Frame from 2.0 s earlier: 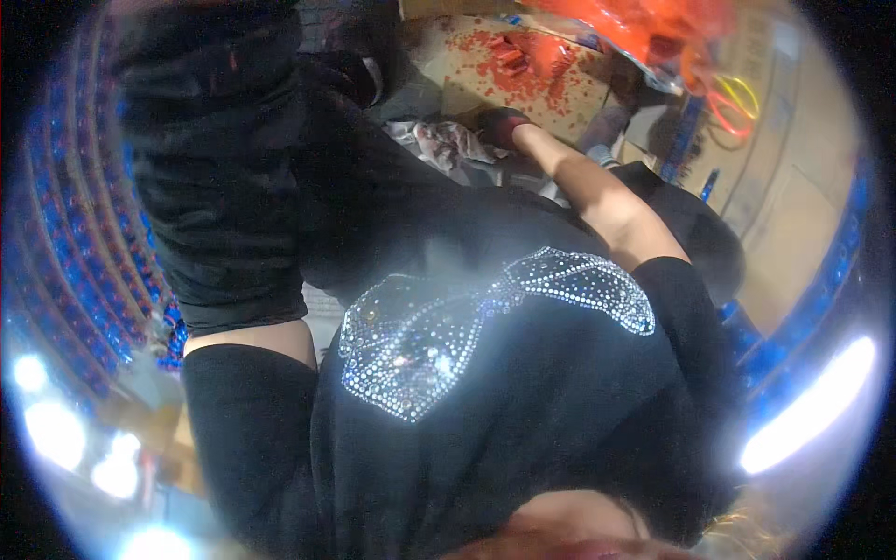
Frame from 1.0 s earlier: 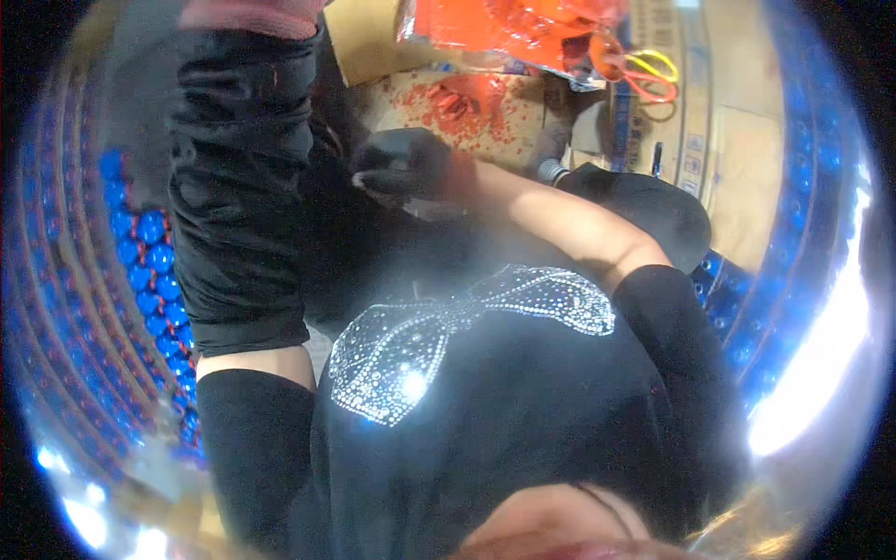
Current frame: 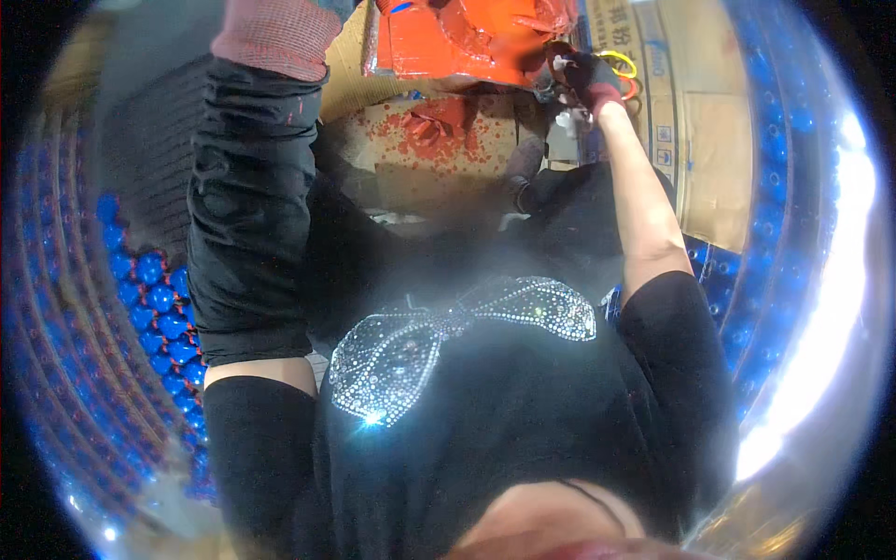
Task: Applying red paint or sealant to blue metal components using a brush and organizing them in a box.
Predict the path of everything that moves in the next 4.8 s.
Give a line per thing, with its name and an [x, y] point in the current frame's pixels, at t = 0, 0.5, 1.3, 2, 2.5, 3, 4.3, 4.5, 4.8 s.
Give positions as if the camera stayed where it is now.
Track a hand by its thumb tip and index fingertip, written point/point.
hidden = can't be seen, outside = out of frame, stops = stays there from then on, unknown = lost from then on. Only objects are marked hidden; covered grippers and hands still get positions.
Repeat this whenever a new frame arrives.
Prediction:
paint-stained white rag: [566, 95] [565, 98] outside [467, 43] [552, 84] [526, 91] [522, 80] [482, 153] hidden
blue metal valve housing: [350, 4] outside [435, 5] [417, 1] outside outside outside outside outside
right hand: [563, 68]/[563, 64] [603, 57]/[584, 44] [473, 11]/outside [484, 54]/[466, 14] [567, 49]/[554, 13] [524, 18]/outside [508, 48]/[512, 34] [474, 171]/[468, 157] [573, 164]/[578, 139]

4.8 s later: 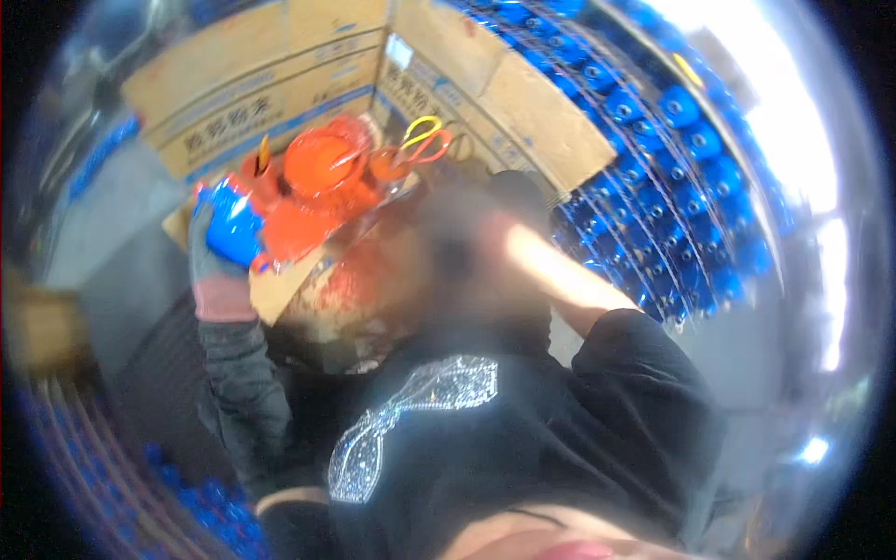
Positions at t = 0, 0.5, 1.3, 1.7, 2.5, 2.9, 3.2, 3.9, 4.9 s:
blue metal valve housing: [232, 224] [230, 225] [253, 212] [247, 215] [167, 330] [287, 410] [331, 435] [342, 441] hidden
yellow-handled paintbrush: [686, 67] [683, 64] [302, 166] [255, 235] [368, 191] [384, 179] [351, 202] [423, 174] [671, 89]
left hand: [206, 201]/[220, 177] [198, 206]/[213, 192] [225, 194]/[233, 180] [218, 200]/[229, 183] [166, 346]/[150, 332] [286, 403]/[279, 416] [377, 445]/[376, 445] [326, 438]/[321, 441] [257, 123]/[262, 113]
right hand: [438, 232]/[429, 211] [679, 66]/[689, 51] [355, 149]/[342, 128] [303, 215]/[293, 197] [387, 177]/[376, 163] [400, 166]/[390, 159] [357, 184]/[350, 177] [428, 166]/[410, 146] [661, 117]/[652, 98]

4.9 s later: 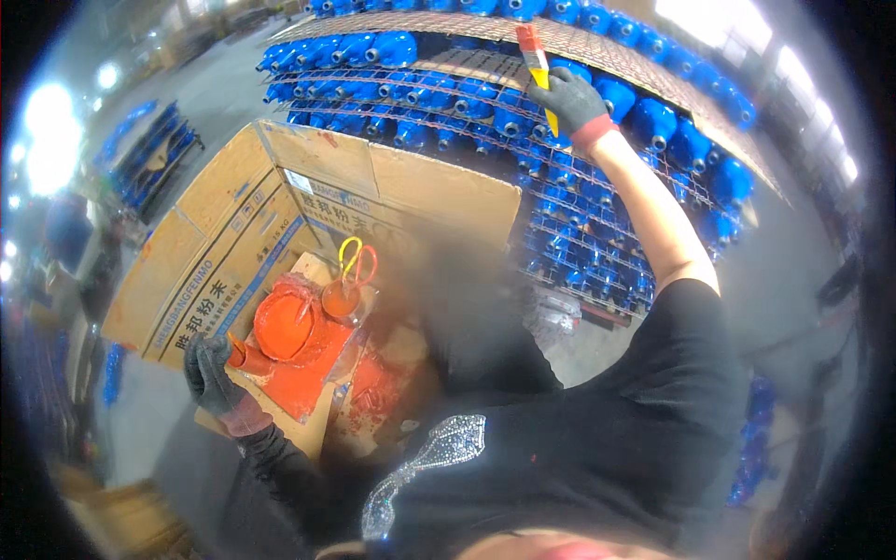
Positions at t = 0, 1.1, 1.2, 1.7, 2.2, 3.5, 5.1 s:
blue metal valve housing: hidden [179, 424] [183, 423] [220, 363] [267, 336] [253, 360] [223, 376]
yellow-handled paintbrush: [539, 74] [269, 314] [280, 320] [260, 283] [273, 261] [265, 278] [265, 262]
left hand: [209, 355]/[209, 341] [135, 438]/[135, 385] [141, 434]/[141, 386] [237, 358]/[212, 351] [292, 353]/[245, 330] [274, 361]/[246, 358] [198, 397]/[207, 359]
right hand: [552, 103]/[531, 92] [270, 334]/[267, 321] [287, 335]/[280, 327] [258, 293]/[251, 281] [273, 278]/[263, 257] [267, 288]/[257, 272] [267, 267]/[266, 267]

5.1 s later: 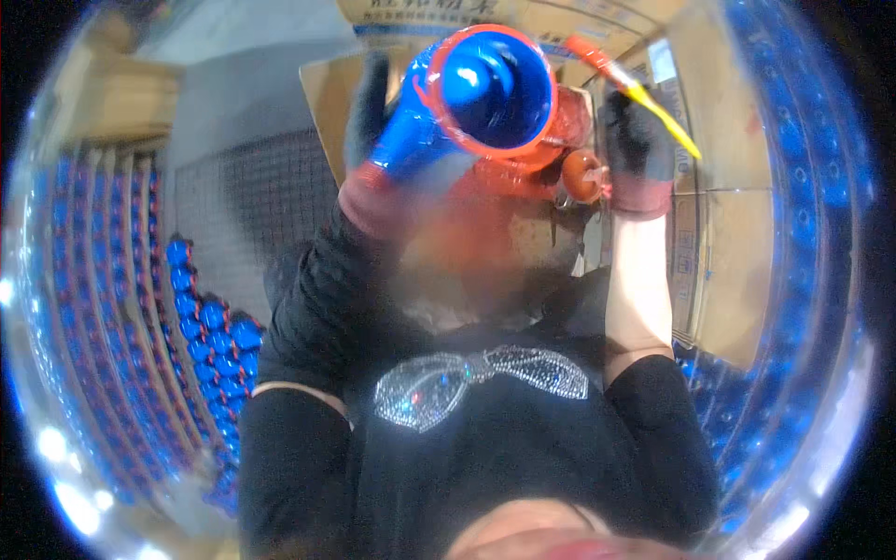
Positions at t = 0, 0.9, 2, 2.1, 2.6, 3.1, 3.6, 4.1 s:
blue metal valve housing: [462, 98] [499, 139] [493, 155] [477, 134] [457, 112] [456, 132] [445, 130] [427, 110]
yellow-handled paintbrush: [634, 92] [584, 121] [593, 102] [600, 100] [556, 145] [497, 157] [498, 161] [561, 138]
left hand: [395, 73]/[464, 54] [501, 173]/[488, 106] [453, 102]/[496, 96] [441, 89]/[483, 80] [428, 73]/[453, 67] [441, 91]/[453, 76] [419, 90]/[436, 82] [404, 56]/[442, 54]
right hand: [630, 98]/[626, 93] [568, 128]/[572, 112] [588, 112]/[587, 105] [604, 111]/[604, 96] [555, 150]/[548, 101] [516, 174]/[468, 117] [523, 172]/[475, 121] [552, 149]/[551, 91]

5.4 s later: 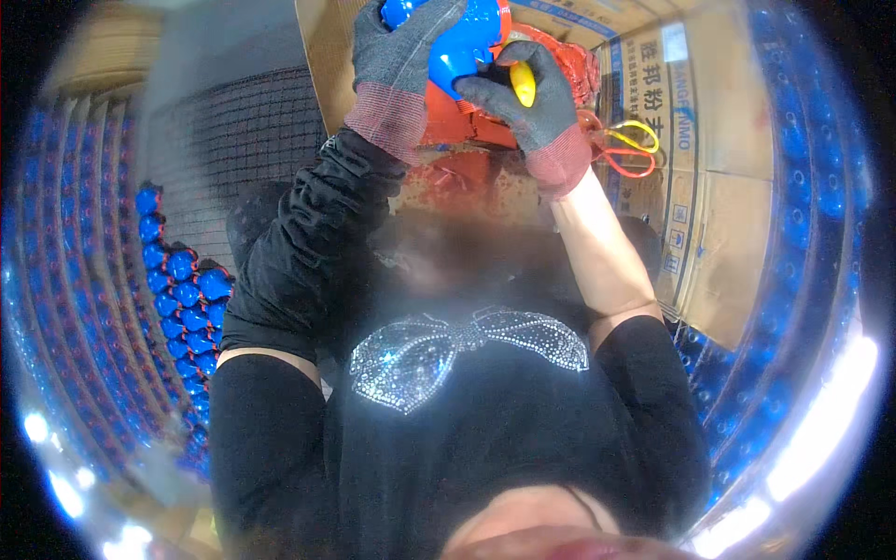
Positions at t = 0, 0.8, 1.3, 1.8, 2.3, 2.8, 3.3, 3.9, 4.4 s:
paint-stained white rag: hidden hidden hidden [400, 269] [400, 269] [400, 269] [400, 269] [421, 277] [349, 240]
blue metal valve housing: [459, 38] [410, 29] [481, 115] [438, 154] [401, 130] [378, 153] [388, 153] [433, 161] [424, 81]
yellow-handled paintbrush: [521, 78] [553, 77] [593, 42] hidden hidden hidden hidden hidden hidden
left hand: outside outside [427, 47]/[488, 39] [409, 42]/[525, 46] [267, 74]/[348, 41] [240, 143]/[288, 112] [240, 165]/[281, 136] [245, 180]/[279, 151] [320, 62]/[363, 41]
right hand: [462, 93]/[497, 64] [511, 96]/[522, 78] [569, 83]/[559, 47] [494, 85]/[492, 39] [436, 198]/[426, 171] [439, 230]/[449, 218] [455, 249]/[457, 241] [463, 267]/[468, 259] [455, 223]/[454, 218]

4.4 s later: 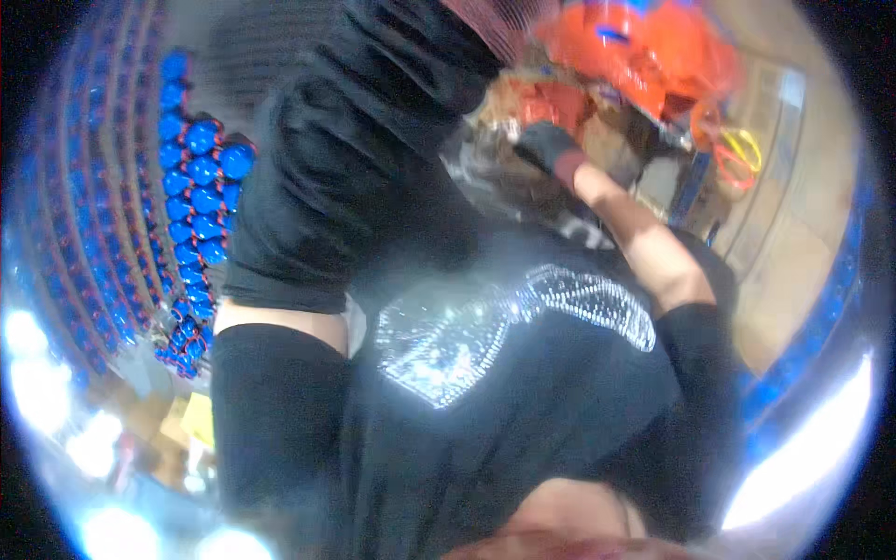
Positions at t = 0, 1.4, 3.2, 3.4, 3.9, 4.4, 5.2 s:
paint-stained white rag: [504, 136] [373, 478] [703, 159] [715, 162] [689, 30] [681, 44] [658, 84]
blue metal valve housing: [623, 14] outside outside outside [636, 1] outside outside
right hand: [529, 155]/[527, 150] [508, 162]/[499, 143] [688, 120]/[691, 109] [725, 136]/[732, 109] [668, 55]/[661, 18] [667, 65]/[657, 17] [673, 114]/[662, 58]

